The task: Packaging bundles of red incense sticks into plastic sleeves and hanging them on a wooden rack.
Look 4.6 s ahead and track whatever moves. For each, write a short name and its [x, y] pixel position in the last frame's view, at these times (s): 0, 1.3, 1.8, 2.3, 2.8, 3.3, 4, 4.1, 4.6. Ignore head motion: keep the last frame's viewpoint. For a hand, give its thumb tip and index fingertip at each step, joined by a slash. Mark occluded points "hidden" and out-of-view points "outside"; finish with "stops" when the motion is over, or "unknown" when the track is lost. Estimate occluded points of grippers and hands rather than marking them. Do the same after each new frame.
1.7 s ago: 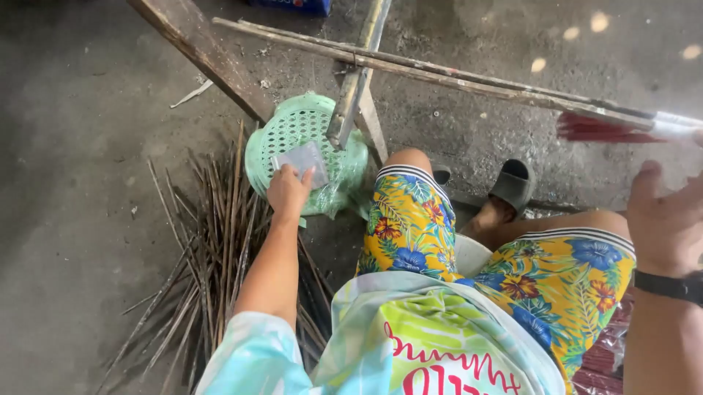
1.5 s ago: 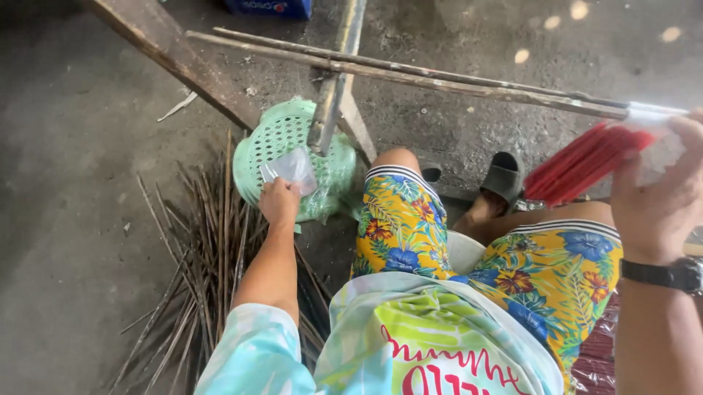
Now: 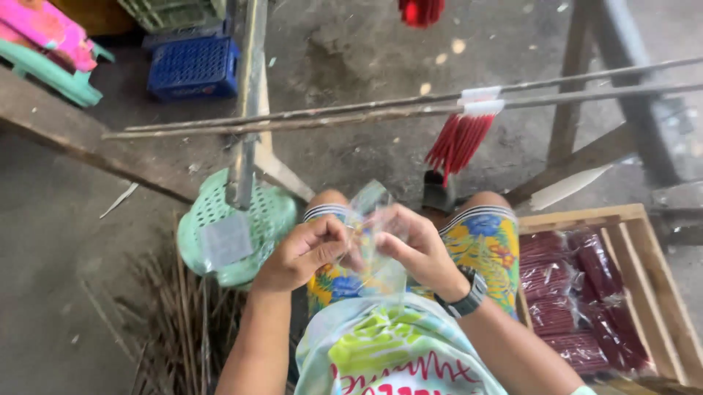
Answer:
clear plastic sleeve: [371, 236] [369, 223] [399, 215] [417, 219] [474, 197] [480, 212] [480, 215] [481, 214] [452, 206]
bundle of red sticks with white tips: [464, 140] [464, 140] [464, 140] [464, 140] [464, 140] [489, 134] [430, 168] [421, 177] [433, 187]
left hand: [341, 243]/[341, 251] [319, 181]/[322, 191] [413, 242]/[400, 235] [410, 226]/[403, 233] [461, 127]/[450, 124] [507, 117]/[499, 111] [450, 177]/[456, 167] [438, 188]/[451, 174] [451, 191]/[456, 176]
right hand: [375, 243]/[369, 226] [429, 228]/[420, 223] [427, 238]/[426, 241] [431, 245]/[434, 242] [487, 235]/[488, 228] [487, 237]/[483, 236] [513, 225]/[510, 223] [509, 219]/[507, 216] [451, 210]/[450, 208]

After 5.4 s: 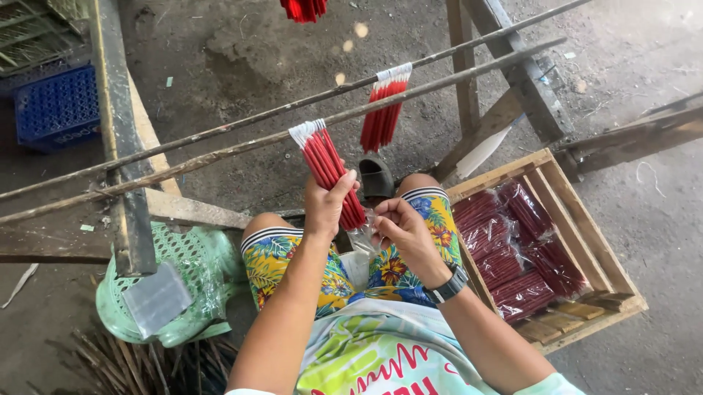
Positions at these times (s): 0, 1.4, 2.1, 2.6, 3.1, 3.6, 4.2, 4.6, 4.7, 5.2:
clear plastic sleeve: [364, 237] [357, 264] [358, 265] [330, 236] [328, 197] [341, 199] [358, 195] [350, 185] [350, 184] [343, 167]
bundle of red sticks with white tips: [328, 176] [320, 188] [328, 194] [327, 183] [328, 158] [332, 144] [357, 148] [359, 140] [360, 140] [355, 133]
left hand: [354, 173]/[341, 162] [343, 185]/[320, 172] [346, 272]/[341, 272] [316, 223]/[318, 218] [319, 192]/[320, 190] [274, 158]/[273, 129] [357, 159]/[362, 159] [351, 147]/[350, 147] [352, 142]/[351, 143] [335, 135]/[334, 129]
right hand: [375, 219]/[375, 210] [350, 220]/[338, 229] [359, 215]/[336, 225] [339, 233]/[339, 223] [352, 195]/[344, 177] [352, 184]/[349, 179] [368, 183]/[362, 174] [367, 172]/[371, 162] [370, 172]/[371, 162] [366, 164]/[372, 152]

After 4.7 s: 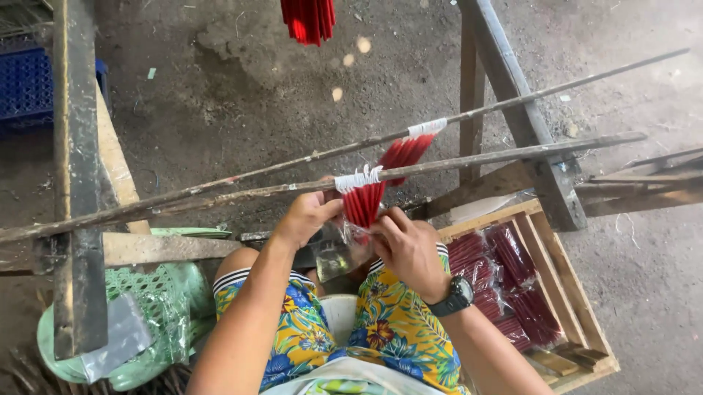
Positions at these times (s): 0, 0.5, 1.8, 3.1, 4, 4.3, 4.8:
clear plastic sleeve: [345, 247] [340, 231] [362, 236] [379, 259] [385, 255] [378, 264] [375, 262]
bundle of red sticks with white tips: [361, 201] [358, 198] [371, 212] [380, 207] [385, 209] [388, 211] [389, 217]
bundle of red sticks with white tips: [409, 149] [409, 149] [389, 169] [319, 222] [325, 213] [322, 218] [325, 229]
left hand: [351, 198]/[350, 197] [334, 194]/[333, 183] [413, 158]/[410, 154] [322, 184]/[322, 183] [322, 186]/[301, 176] [333, 188]/[309, 176] [361, 200]/[342, 191]
right hand: [369, 237]/[372, 229] [366, 232]/[375, 221] [386, 255]/[383, 251] [382, 268]/[378, 261] [401, 254]/[390, 242] [380, 258]/[380, 252] [377, 259]/[375, 257]

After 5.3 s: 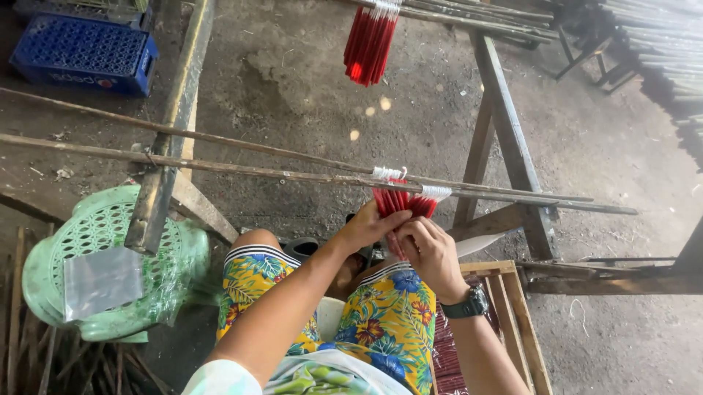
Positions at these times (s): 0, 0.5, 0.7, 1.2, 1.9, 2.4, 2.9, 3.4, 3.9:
clear plastic sleeve: [398, 244] [401, 244] [404, 234] [419, 268] outside outside outside outside outside
bundle of red sticks with white tips: [423, 205] [422, 217] [424, 210] [428, 249] outside outside outside outside outside
bundle of red sticks with white tips: [392, 204] [400, 217] [404, 210] [410, 250] outside outside outside outside [329, 394]
long wooden rod: [308, 177] [308, 177] [329, 174] [352, 221] [294, 380] [275, 382] [203, 366] [180, 365] [212, 369]
long thin wooden rod: [286, 154] [286, 154] [327, 169] [370, 230] outside outside outside outside outside
left hand: [417, 214]/[412, 208] [383, 220]/[384, 198] [349, 187]/[350, 163] [318, 257]/[303, 239] outside/[251, 394] outside/[247, 393] outside outside outside/[173, 369]
right hand: [406, 232]/[403, 237] [418, 235]/[414, 230] [418, 228]/[415, 223] [444, 266]/[433, 267] outside outside [343, 388]/[343, 386] outside/[340, 371] [353, 371]/[348, 349]

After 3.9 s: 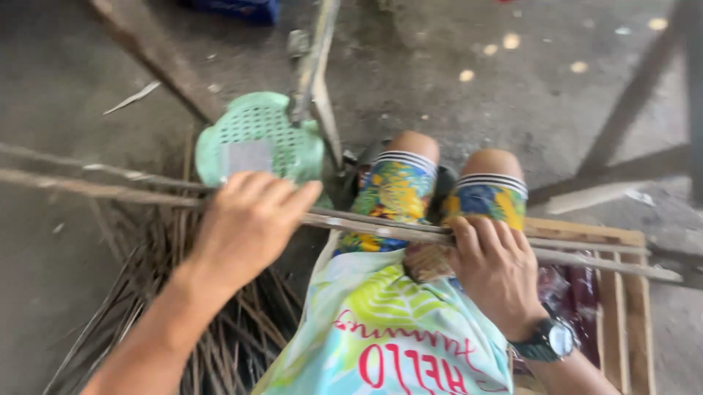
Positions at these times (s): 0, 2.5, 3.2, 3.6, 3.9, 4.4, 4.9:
clear plastic sleeve: [431, 261] [449, 256] [452, 257] [463, 261] [458, 262] [455, 258] [455, 268]
bundle of red sticks with white tips: [433, 262] [449, 262] [452, 264] [462, 266] [459, 268] [454, 263] [457, 259]
bundle of red sticks with white tips: [427, 256] [450, 247] [453, 249] [462, 254] [458, 254] [453, 249] [450, 251]
long thin wooden rod: [330, 213] [346, 231] [348, 238] [292, 228] [227, 208] [89, 200] hidden
left hand: [300, 211]/[316, 189] [40, 211]/[2, 181] [338, 260]/[334, 231] [323, 240]/[299, 231] [131, 186]/[126, 211] [97, 213]/[92, 222] [453, 274]/[452, 261]
right hand: [453, 243]/[452, 223] [482, 241]/[484, 227] [486, 248]/[490, 235] [474, 253]/[475, 236] [487, 251]/[485, 239] [475, 242]/[470, 237] [460, 251]/[458, 224]

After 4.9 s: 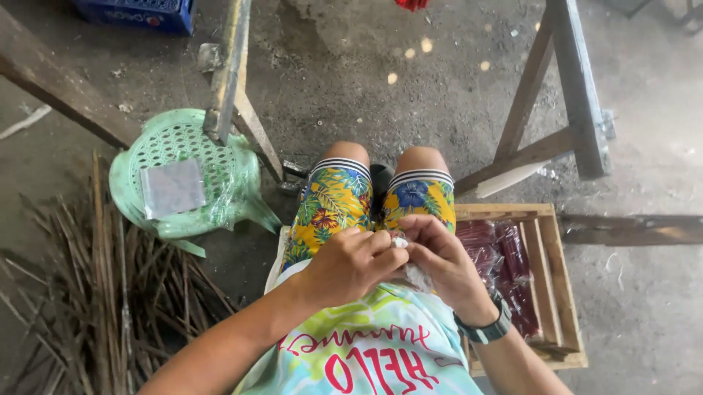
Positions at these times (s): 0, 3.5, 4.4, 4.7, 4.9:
clear plastic sleeve: [404, 263] [538, 240] [491, 218] [533, 195] [534, 186]
bundle of red sticks with white tips: [404, 255] [540, 247] [495, 220] [536, 196] [535, 185]
bundle of red sticks with white tips: [398, 248] [536, 233] [492, 213] [527, 190] [527, 180]
left hand: [403, 270]/[400, 258] [444, 229]/[455, 187] [477, 220]/[474, 209] [519, 184]/[518, 186] [518, 185]/[506, 187]
right hand: [407, 246]/[401, 221] [525, 237]/[525, 231] [508, 213]/[491, 198] [541, 199]/[524, 183] [567, 195]/[536, 183]

